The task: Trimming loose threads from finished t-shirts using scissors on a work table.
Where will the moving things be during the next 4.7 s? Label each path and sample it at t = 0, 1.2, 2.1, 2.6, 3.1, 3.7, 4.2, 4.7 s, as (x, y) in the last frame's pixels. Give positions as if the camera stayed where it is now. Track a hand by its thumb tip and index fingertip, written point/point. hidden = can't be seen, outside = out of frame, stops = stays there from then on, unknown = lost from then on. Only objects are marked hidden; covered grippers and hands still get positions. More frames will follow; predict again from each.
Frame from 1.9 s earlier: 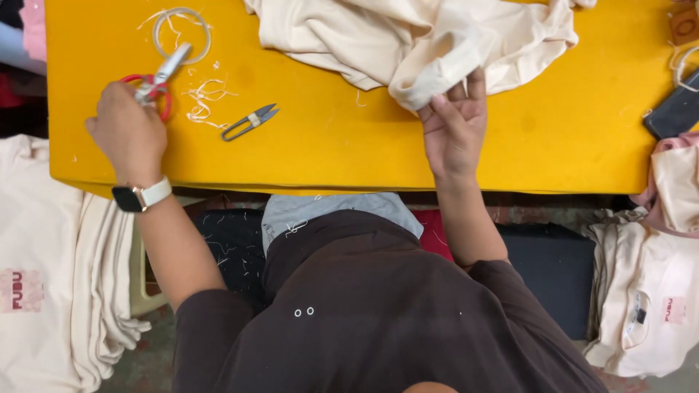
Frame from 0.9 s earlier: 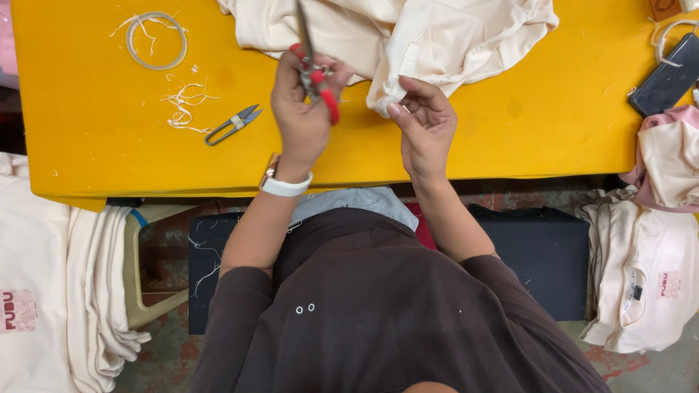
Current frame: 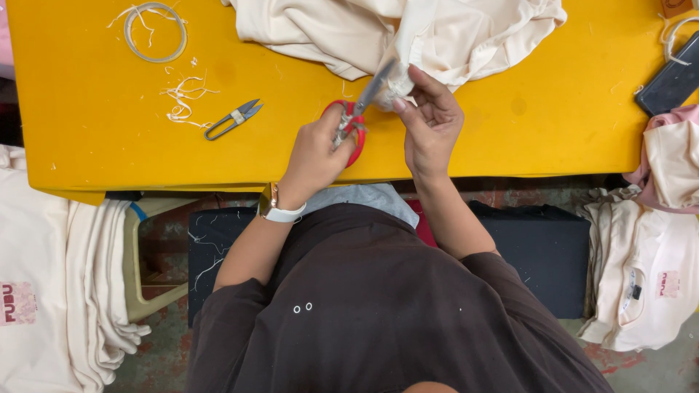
red-handled scissors: (358, 110) (339, 115) (387, 109) (358, 83) (337, 103) (340, 109) (345, 88) (336, 115)
left hand: (354, 133)/(349, 121) (325, 131)/(326, 105) (372, 104)/(379, 96) (369, 101)/(361, 88) (330, 119)/(332, 92) (337, 128)/(334, 121) (367, 103)/(352, 93) (332, 133)/(327, 110)
right hand: (395, 101)/(414, 71) (390, 102)/(409, 67) (382, 109)/(395, 81) (381, 109)/(393, 81) (395, 102)/(408, 69) (391, 103)/(409, 71) (385, 110)/(405, 69) (393, 105)/(411, 63)

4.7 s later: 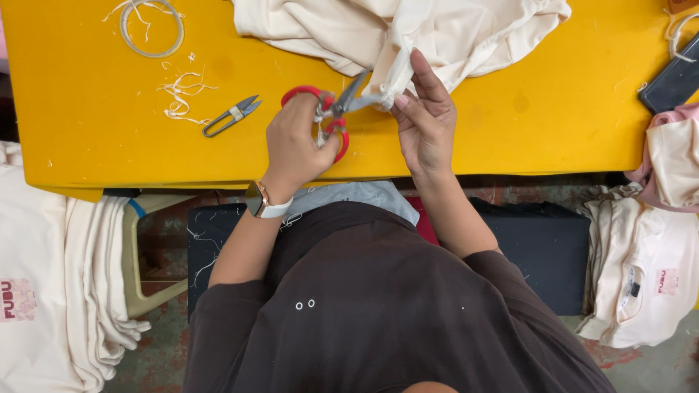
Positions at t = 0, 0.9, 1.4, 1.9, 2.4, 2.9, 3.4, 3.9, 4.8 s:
red-handled scissors: (337, 109) (372, 79) (347, 74) (343, 75) (351, 82) (375, 99) (322, 114) (344, 118) (335, 123)
left hand: (333, 127)/(329, 104) (379, 97)/(374, 85) (371, 94)/(351, 73) (369, 96)/(349, 74) (351, 104)/(352, 82) (373, 106)/(368, 95) (309, 138)/(312, 105) (323, 138)/(325, 121) (323, 152)/(323, 126)
right hand: (396, 100)/(415, 56) (393, 99)/(403, 58) (395, 100)/(403, 59) (389, 103)/(400, 57) (389, 102)/(399, 58) (387, 103)/(395, 61) (393, 102)/(409, 55) stops

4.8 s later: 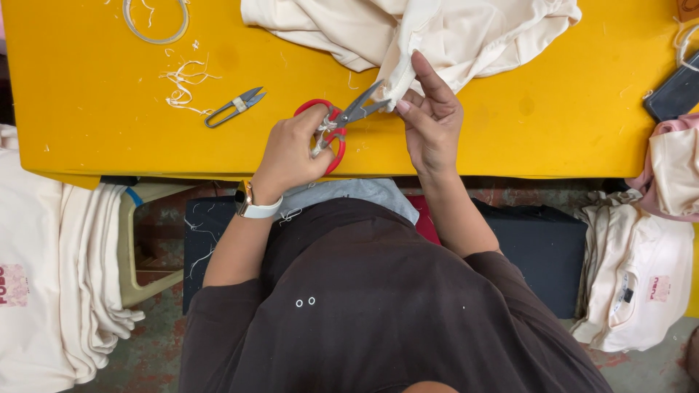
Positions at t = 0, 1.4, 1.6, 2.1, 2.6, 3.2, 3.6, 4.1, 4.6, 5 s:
red-handled scissors: (342, 120) (345, 109) (351, 111) (360, 124) (368, 121) (369, 125) (370, 125) (354, 107) (351, 126) (362, 131)
left hand: (329, 149)/(330, 123) (318, 124)/(334, 85) (323, 125)/(335, 101) (349, 158)/(345, 135) (350, 156)/(352, 129) (355, 159)/(355, 134) (358, 160)/(359, 140) (368, 140)/(361, 115) (353, 153)/(344, 130) (348, 161)/(344, 143)
right hand: (397, 105)/(418, 59) (407, 98)/(431, 51) (406, 101)/(435, 55) (401, 104)/(429, 58) (395, 108)/(426, 64) (397, 109)/(424, 66) (394, 111)/(420, 68) (393, 112)/(414, 75) (393, 110)/(407, 76) (389, 113)/(413, 70)

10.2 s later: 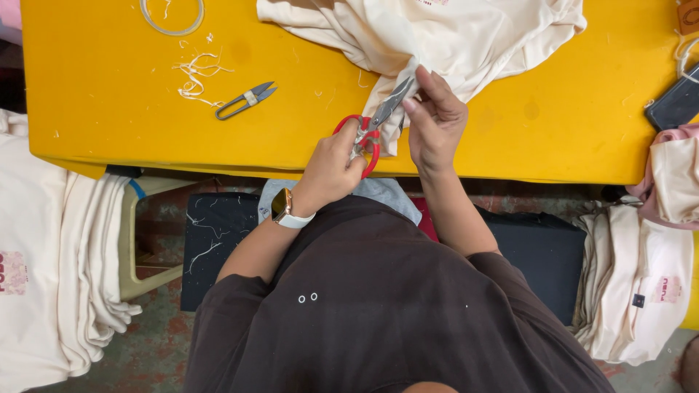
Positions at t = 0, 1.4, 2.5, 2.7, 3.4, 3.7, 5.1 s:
red-handled scissors: (372, 124) (373, 126) (356, 99) (361, 116) (285, 112) (304, 124) (338, 112)
cream t-shirt: (422, 42) (421, 43) (421, 46) (421, 44) (418, 59) stops
left hand: (359, 156)/(358, 142) (361, 158)/(356, 139) (381, 128)/(358, 100) (375, 143)/(363, 119) (310, 144)/(300, 127) (310, 145)/(305, 128) (358, 134)/(345, 120)
right hand: (402, 104)/(422, 71) (398, 108)/(428, 63) (398, 102)/(406, 76) (390, 95)/(390, 63) (515, 31)/outside (456, 44)/(462, 26) (391, 77)/(416, 66)

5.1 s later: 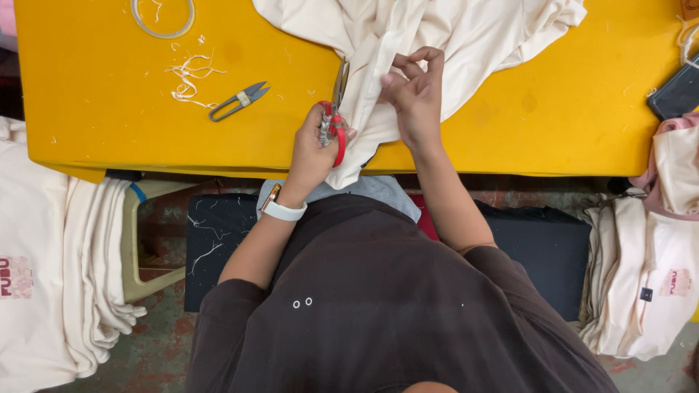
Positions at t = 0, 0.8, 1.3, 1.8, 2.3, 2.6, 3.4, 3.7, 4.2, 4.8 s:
red-handled scissors: (333, 111) (358, 125) (360, 128) (367, 127) (367, 129) (370, 126) (377, 125) stops
left hand: (354, 133)/(340, 119) (351, 148)/(341, 135) (356, 149)/(347, 135) (363, 148)/(352, 132) (363, 152)/(355, 137) (364, 153)/(358, 135) (370, 149)/(363, 139) (369, 152)/(362, 139) (366, 153)/(365, 141) (370, 150)/(372, 135)
right hand: (386, 75)/(410, 62) (387, 106)/(408, 69) (389, 109)/(413, 71) (392, 106)/(414, 69) (395, 105)/(413, 71) (393, 107)/(416, 67) (402, 105)/(424, 63) (407, 99)/(428, 60) (411, 98)/(427, 69) (413, 100)/(435, 59)

